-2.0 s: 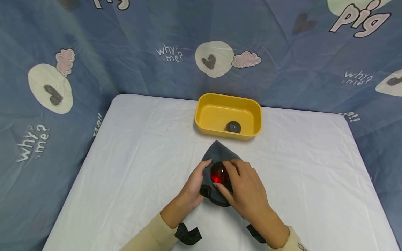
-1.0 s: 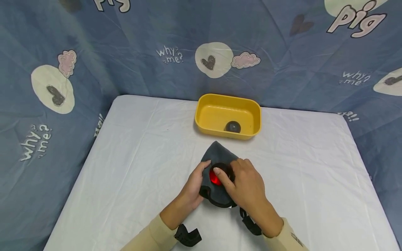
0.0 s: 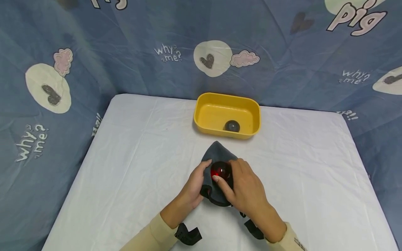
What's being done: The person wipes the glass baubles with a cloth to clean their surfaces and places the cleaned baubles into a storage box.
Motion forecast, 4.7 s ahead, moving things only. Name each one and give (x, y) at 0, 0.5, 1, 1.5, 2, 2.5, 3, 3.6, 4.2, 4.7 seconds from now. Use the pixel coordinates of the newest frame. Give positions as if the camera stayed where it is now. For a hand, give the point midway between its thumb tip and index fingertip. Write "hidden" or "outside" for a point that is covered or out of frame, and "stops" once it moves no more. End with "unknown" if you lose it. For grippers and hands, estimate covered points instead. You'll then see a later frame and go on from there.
right hand: (215, 171) (218, 174) (213, 173) (213, 175) (218, 176) (217, 172) (212, 176) (213, 175) (214, 179) (212, 179)

